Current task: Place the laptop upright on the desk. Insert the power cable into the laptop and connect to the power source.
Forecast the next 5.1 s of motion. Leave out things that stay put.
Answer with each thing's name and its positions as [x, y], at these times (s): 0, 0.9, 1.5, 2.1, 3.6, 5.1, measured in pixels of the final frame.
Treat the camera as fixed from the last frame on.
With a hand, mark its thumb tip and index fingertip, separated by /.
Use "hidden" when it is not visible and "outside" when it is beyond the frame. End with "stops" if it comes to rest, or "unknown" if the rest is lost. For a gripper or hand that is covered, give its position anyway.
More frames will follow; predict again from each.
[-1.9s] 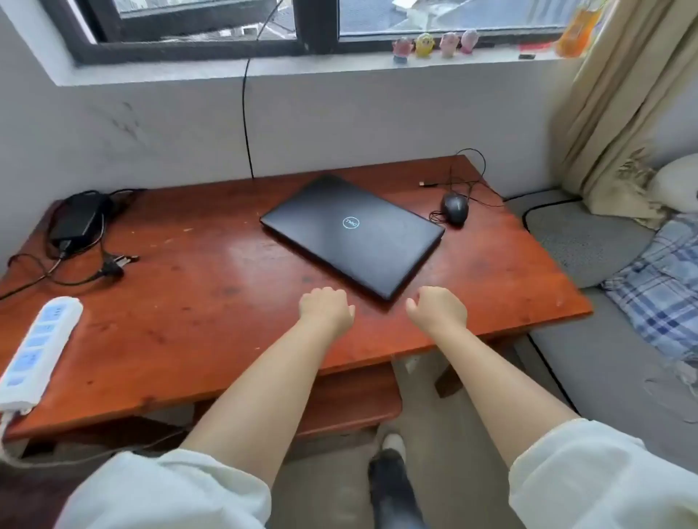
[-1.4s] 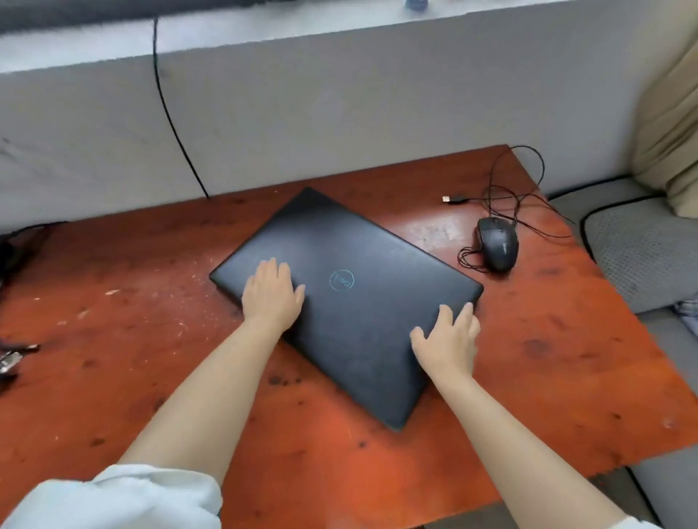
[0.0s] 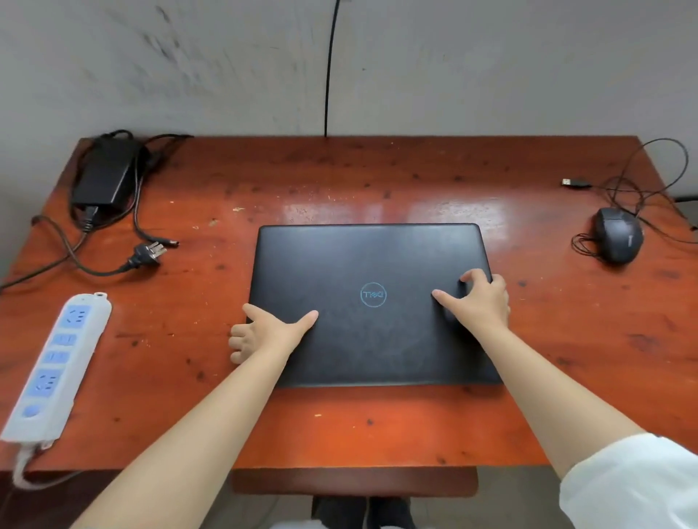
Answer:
black Dell laptop: [373, 300] [385, 305] [385, 304] [391, 305] stops
black charger cable with barrel connector: [166, 242] [166, 242] [166, 242] [166, 242] [238, 228] [256, 247]
left hand: [314, 313]/[250, 317] [320, 320]/[259, 318] [319, 318]/[259, 314] [221, 322]/[200, 311] [214, 228]/[215, 235] [235, 254]/[244, 250]
right hand: [434, 291]/[459, 281] [454, 300]/[502, 288] [457, 301]/[501, 288] [321, 313]/[327, 287] [286, 255]/[305, 247] [287, 256]/[307, 246]

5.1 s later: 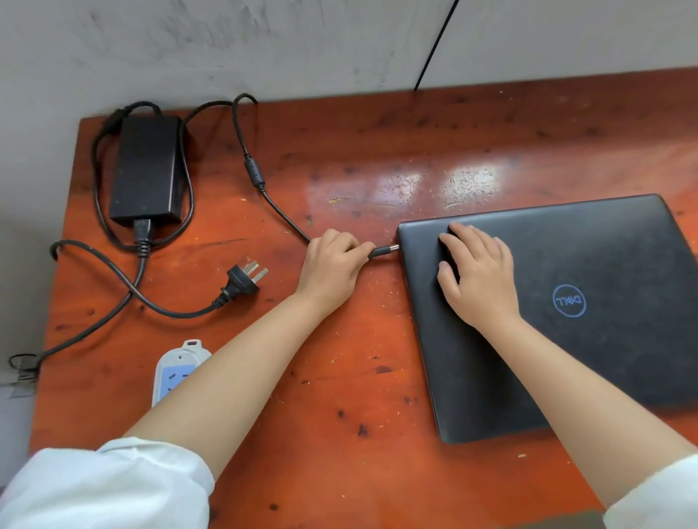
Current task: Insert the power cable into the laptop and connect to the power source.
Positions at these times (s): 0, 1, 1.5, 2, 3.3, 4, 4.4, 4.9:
black three-pin power plug: [242, 280] [242, 280] [242, 280] [240, 284] [138, 378] [146, 388] [133, 391] [137, 394]
left hand: [357, 262]/[364, 256] [348, 262]/[362, 255] [356, 277]/[358, 243] [230, 299]/[215, 271] [132, 379]/[129, 359] [145, 373]/[137, 367] [128, 380]/[133, 368] [136, 383]/[141, 364]
right hand: [445, 262]/[444, 241] [443, 262]/[443, 246] [446, 261]/[446, 245] [367, 331]/[359, 304] [277, 362]/[287, 323] stops

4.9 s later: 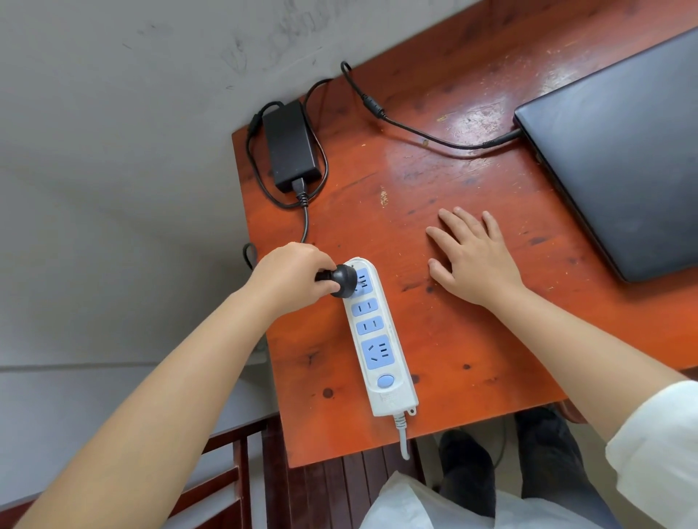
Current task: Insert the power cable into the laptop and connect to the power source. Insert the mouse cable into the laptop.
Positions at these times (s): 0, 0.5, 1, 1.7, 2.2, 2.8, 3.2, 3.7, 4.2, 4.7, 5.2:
black three-pin power plug: [342, 280] [342, 279] [354, 278] [360, 281] [349, 283] stops
left hand: [337, 277]/[334, 269] [337, 273]/[328, 274] [343, 270]/[333, 281] [348, 277]/[343, 283] [516, 223]/[498, 197] outside outside outside outside outside outside
right hand: [432, 259]/[430, 227] [432, 259]/[430, 227] [431, 257]/[428, 224] [433, 260]/[431, 229] [646, 192]/[627, 164] outside outside outside outside outside outside

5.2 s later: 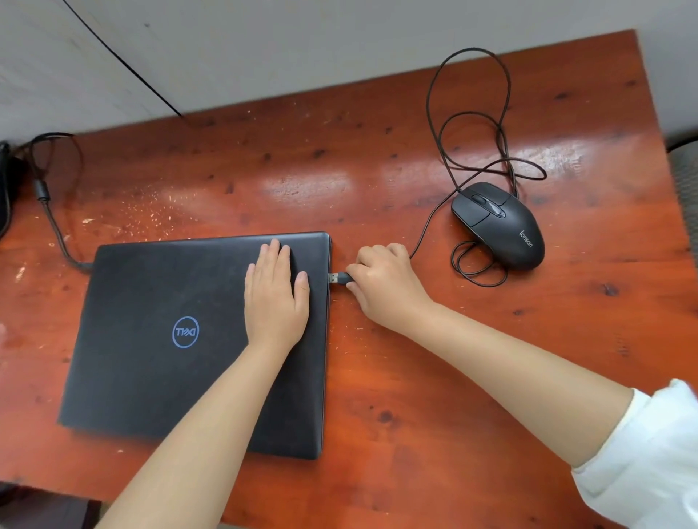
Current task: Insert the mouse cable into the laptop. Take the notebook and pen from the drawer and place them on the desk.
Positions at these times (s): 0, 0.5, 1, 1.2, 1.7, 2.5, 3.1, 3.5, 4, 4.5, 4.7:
black wired mouse: [499, 225] [499, 225] [499, 225] [499, 225] [481, 231] [390, 393] [388, 417] stops
wooden drawer: hidden hidden hidden hidden hidden hidden [231, 487] [231, 487] [251, 470] [250, 490] [248, 516]
left hand: [295, 273]/[280, 247] [296, 272]/[280, 245] [292, 274]/[281, 247] [292, 273]/[282, 246] [294, 272]/[284, 245] [192, 411]/[195, 370] outside [173, 497]/[153, 473] [186, 471]/[157, 449] [184, 488]/[158, 470] [185, 511]/[144, 491]
right hand: [353, 274]/[357, 275] [354, 289]/[357, 287] [342, 275]/[348, 271] [357, 267]/[360, 261] [458, 254]/[482, 204] [358, 411]/[406, 398] outside [283, 513]/[318, 500] [293, 491]/[333, 485] [301, 524]/[332, 513] outside

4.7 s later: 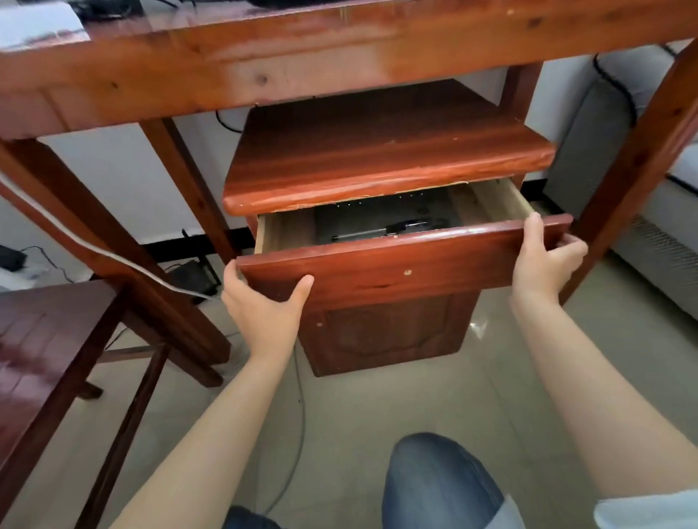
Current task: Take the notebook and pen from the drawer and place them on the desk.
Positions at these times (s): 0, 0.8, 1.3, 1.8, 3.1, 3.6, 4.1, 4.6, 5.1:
wooden drawer: [407, 272] [411, 280] [406, 319] [405, 317] [405, 317] [405, 317] [406, 321] [407, 270] [387, 220]
gray ring-bound notebook: [384, 218] [384, 218] [384, 218] [384, 218] [412, 259] [438, 171] [351, 157] [348, 137] [348, 142]
clear pen with black cap: [390, 229] [390, 229] [390, 229] [391, 256] [509, 239] [628, 151] [456, 349] [416, 282] [390, 240]
left hand: [308, 273]/[237, 257] [306, 286]/[280, 276] [334, 326]/[316, 308] [337, 281]/[325, 294] [331, 291]/[341, 260] [339, 218]/[368, 198] [323, 197]/[304, 160] [321, 167]/[302, 143] [319, 174]/[306, 150]
right hand: [538, 211]/[549, 230] [435, 266]/[467, 245] [434, 320]/[460, 298] [411, 257]/[405, 253] [460, 254]/[484, 265] [548, 160]/[567, 179] [439, 338]/[454, 333] [417, 315]/[438, 288] [397, 239]/[401, 209]

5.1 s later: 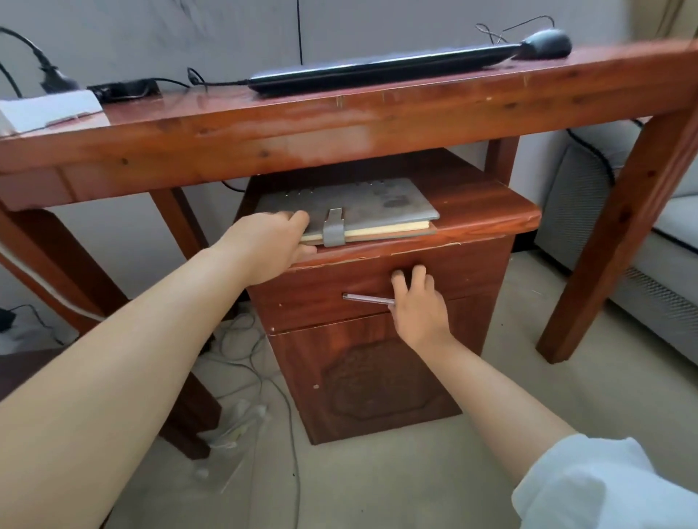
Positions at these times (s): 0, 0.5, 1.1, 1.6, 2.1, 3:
gray ring-bound notebook: [344, 210] [347, 173] outside outside [156, 91] [157, 110]
clear pen with black cap: [387, 301] [435, 286] outside outside [292, 25] [214, 70]
left hand: [316, 239]/[303, 216] [288, 221]/[273, 196] outside outside [222, 95]/[206, 80] [162, 101]/[161, 94]
right hand: [394, 297]/[397, 268] [440, 303]/[440, 306] outside/[306, 16] outside/[323, 10] [299, 46]/[308, 63] [217, 93]/[234, 99]

